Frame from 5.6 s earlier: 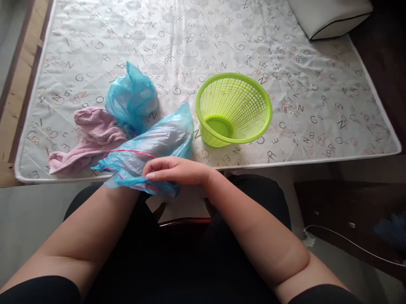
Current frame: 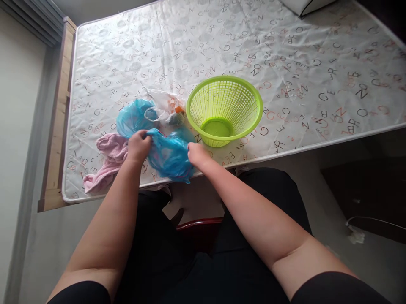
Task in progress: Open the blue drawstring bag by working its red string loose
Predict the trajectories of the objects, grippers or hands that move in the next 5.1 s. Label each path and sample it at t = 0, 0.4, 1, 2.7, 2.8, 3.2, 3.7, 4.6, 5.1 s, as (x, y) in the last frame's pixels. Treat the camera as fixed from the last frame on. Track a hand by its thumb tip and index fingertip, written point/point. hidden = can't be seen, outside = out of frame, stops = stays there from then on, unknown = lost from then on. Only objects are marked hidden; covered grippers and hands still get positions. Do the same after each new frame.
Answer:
open blue drawstring bag: (170, 155) (165, 143) (172, 146) (189, 148) (188, 151) (162, 137) (166, 138) (187, 142) (180, 144)
left hand: (150, 138)/(151, 134) (137, 133)/(142, 135) (152, 137)/(149, 135) (156, 129)/(158, 133) (166, 132)/(168, 137) (119, 117)/(124, 118) (158, 131)/(156, 129) (183, 136)/(181, 129) (152, 130)/(152, 129)
right hand: (192, 151)/(188, 151) (191, 141)/(191, 137) (187, 135)/(187, 133) (187, 129)/(179, 135) unknown

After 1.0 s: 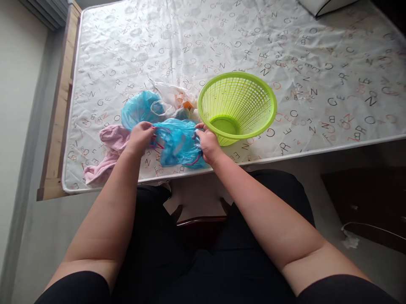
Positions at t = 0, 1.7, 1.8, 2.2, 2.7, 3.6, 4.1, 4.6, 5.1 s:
open blue drawstring bag: (178, 142) (195, 145) (194, 148) (167, 132) (171, 133) (192, 139) (185, 140) stops
left hand: (158, 131)/(154, 129) (164, 123)/(165, 127) (174, 127)/(174, 132) (125, 108)/(130, 109) (164, 125)/(162, 123) (188, 132)/(186, 126) (157, 124)/(157, 123) (145, 159)/(133, 160) (143, 160)/(131, 160)
right hand: (194, 131)/(195, 129) (194, 125)/(186, 131) unknown

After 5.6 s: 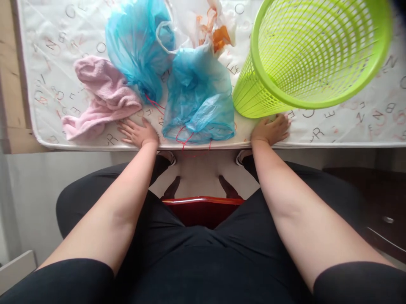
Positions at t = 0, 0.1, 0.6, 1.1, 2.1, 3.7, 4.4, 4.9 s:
cinched blue drawstring bag: (140, 44) (140, 44) (140, 44) (140, 44) (140, 44) (161, 62) (176, 67) (178, 69)
left hand: (142, 119)/(123, 116) (141, 118)/(123, 116) (142, 118)/(126, 115) (145, 120)/(127, 116) (142, 119)/(127, 117) (171, 72)/(176, 80) (190, 87)/(188, 89) (176, 66)/(177, 70)
right hand: (270, 122)/(276, 114) (270, 121)/(276, 114) (270, 121)/(277, 114) (269, 118)/(277, 113) (267, 121)/(277, 114) (171, 93)/(177, 85) (211, 71)/(209, 84) (202, 85)/(215, 78)

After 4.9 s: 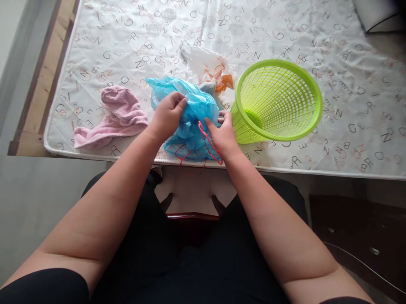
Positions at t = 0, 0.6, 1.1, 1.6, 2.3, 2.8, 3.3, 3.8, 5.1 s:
cinched blue drawstring bag: (185, 103) (184, 102) (182, 103) (183, 102) (183, 101) (182, 100) (181, 100) (180, 100) (178, 97)
left hand: (185, 102)/(185, 105) (195, 101)/(191, 106) (202, 118)/(197, 122) (195, 103)/(188, 109) (204, 120)/(200, 115) (195, 116)/(195, 114) (204, 122)/(197, 126) (200, 126)/(191, 130) (192, 121)/(195, 116)
right hand: (203, 117)/(213, 113) (194, 124)/(198, 126) (195, 121)/(199, 122) (211, 119)/(214, 116) (205, 114)/(207, 119) (207, 110)/(211, 118) (200, 115)/(207, 117) (199, 123)/(206, 119) (202, 120)/(203, 117)

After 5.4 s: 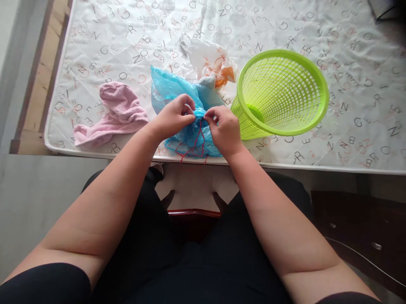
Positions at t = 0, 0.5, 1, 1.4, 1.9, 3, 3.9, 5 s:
cinched blue drawstring bag: (178, 93) (179, 95) (178, 93) (178, 94) (181, 96) (183, 101) (179, 97) (179, 96)
left hand: (192, 119)/(195, 112) (199, 119)/(199, 117) (199, 115)/(199, 114) (200, 117)/(198, 117) (192, 111)/(191, 107) (190, 111)/(189, 103) (193, 120)/(193, 118) (200, 129)/(203, 127)
right hand: (205, 114)/(204, 120) (203, 114)/(203, 118) (207, 107)/(211, 115) (201, 111)/(206, 117) (213, 105)/(214, 112) (214, 105)/(216, 112) (202, 116)/(203, 120) (199, 115)/(205, 114)

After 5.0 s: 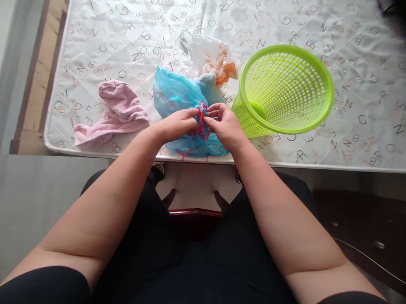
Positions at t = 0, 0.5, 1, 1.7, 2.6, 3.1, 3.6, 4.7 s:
cinched blue drawstring bag: (180, 95) (180, 94) (180, 93) (185, 105) (189, 110) (187, 109) (182, 104) (183, 112)
left hand: (201, 128)/(204, 125) (195, 111)/(191, 112) (196, 117)/(194, 109) (196, 98)/(190, 110) (177, 96)/(164, 77) (175, 87)/(168, 84) (193, 114)/(196, 102) (131, 54)/(146, 83)
right hand: (200, 113)/(207, 113) (210, 110)/(211, 112) (202, 120)/(200, 106) (217, 102)/(215, 108) (226, 106)/(232, 113) (216, 108)/(210, 102) (199, 111)/(206, 116) (223, 88)/(216, 110)

